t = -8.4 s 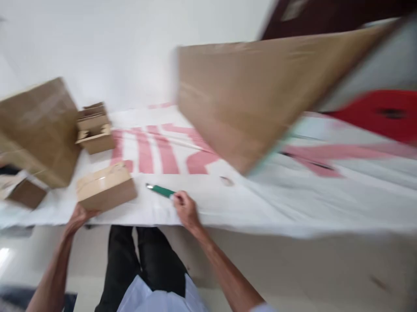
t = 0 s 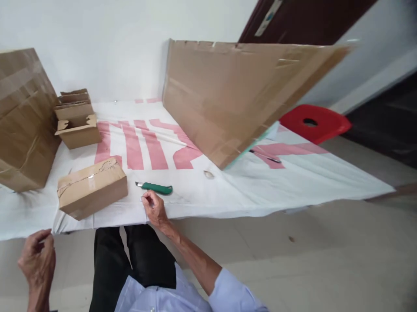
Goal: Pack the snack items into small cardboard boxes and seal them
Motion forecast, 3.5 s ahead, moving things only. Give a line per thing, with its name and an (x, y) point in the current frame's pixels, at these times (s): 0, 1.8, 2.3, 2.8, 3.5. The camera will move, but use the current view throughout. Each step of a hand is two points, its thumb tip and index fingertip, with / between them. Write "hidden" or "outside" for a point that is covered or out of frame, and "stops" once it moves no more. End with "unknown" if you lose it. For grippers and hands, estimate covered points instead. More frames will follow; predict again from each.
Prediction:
small paper clip: hidden hidden hidden (225, 188) (138, 252)
left hand: (56, 233)/(58, 230) (252, 120)/(230, 103) (258, 151)/(239, 140) (198, 235)/(186, 225) (137, 260)/(140, 259)
right hand: (144, 197)/(144, 200) (236, 150)/(231, 150) (241, 153)/(239, 155) (223, 187)/(222, 189) (138, 249)/(146, 250)

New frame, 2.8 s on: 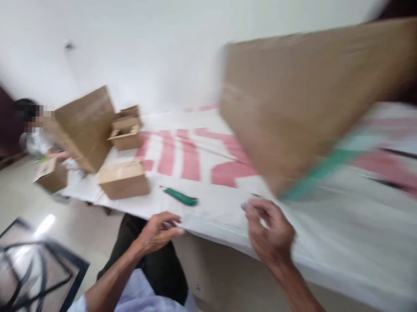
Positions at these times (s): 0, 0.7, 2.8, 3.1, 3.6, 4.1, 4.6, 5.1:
white paper sheets with clips: hidden hidden (97, 218) (169, 207) (208, 197) (213, 199) (217, 199) (217, 199)
small paper clip: (245, 206) (137, 229) (155, 221) (217, 220) (237, 191) (230, 177) (224, 177) (222, 180)
left hand: (187, 234)/(184, 227) (131, 229)/(137, 235) (92, 202)/(87, 199) (158, 190)/(156, 190) (196, 178)/(193, 177) (197, 181)/(197, 181) stops
right hand: (239, 203)/(242, 207) (136, 225)/(145, 232) (155, 217)/(158, 224) (216, 217)/(219, 224) (235, 186)/(238, 191) (229, 175)/(232, 180) (224, 175)/(229, 181) (224, 177)/(229, 182)

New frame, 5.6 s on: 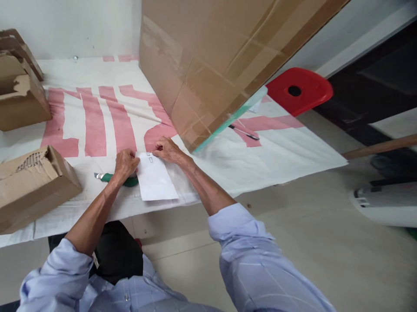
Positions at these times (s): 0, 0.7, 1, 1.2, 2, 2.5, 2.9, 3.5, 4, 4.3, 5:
small taped cardboard box: (36, 189) (36, 189) (36, 189) (36, 189) (65, 184) (76, 191) (71, 204) (64, 213) (63, 212) (64, 211) (63, 216)
green utility knife: (124, 180) (124, 180) (124, 180) (124, 180) (124, 180) (126, 182) (127, 185) (130, 188) (118, 176) (47, 215) outside
white paper sheets with clips: (156, 177) (150, 179) (149, 175) (138, 186) (78, 269) stops
left hand: (135, 162)/(137, 160) (128, 165)/(128, 158) (122, 188)/(125, 182) (121, 198)/(125, 188) (26, 248)/outside (41, 267)/outside (14, 289)/outside (2, 289)/outside (2, 284)/outside (5, 283)/outside (2, 285)/outside
right hand: (153, 153)/(157, 152) (154, 179)/(152, 174) (159, 173)/(152, 169) (144, 176)/(139, 171) (72, 188)/(76, 175) (96, 186)/(96, 182) (85, 210)/(91, 196) (127, 194)/(127, 185) (125, 178)/(130, 183) (44, 214)/(71, 204) (7, 231)/(29, 223)

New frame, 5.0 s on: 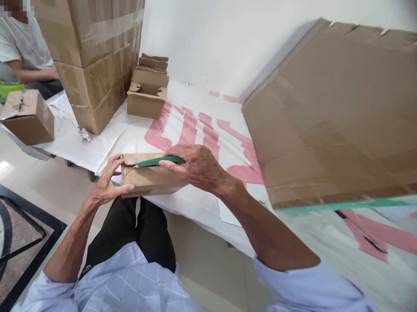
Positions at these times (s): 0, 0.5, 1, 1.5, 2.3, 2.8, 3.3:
small taped cardboard box: (154, 175) (160, 174) (160, 168) (160, 168) (162, 173) (163, 173) (162, 170)
green utility knife: (156, 161) (232, 157) (219, 191) (219, 191) (219, 191) (219, 191) hidden
left hand: (134, 187)/(130, 162) (138, 185)/(134, 158) (138, 177)/(137, 148) (135, 162)/(136, 150) (145, 189)/(138, 152) (146, 189)/(140, 152) (146, 182)/(141, 145)
right hand: (162, 160)/(165, 164) (229, 154)/(233, 163) (206, 177)/(201, 170) (184, 186)/(185, 188) (181, 168)/(174, 161) (181, 164)/(181, 167) (154, 171)/(156, 167)

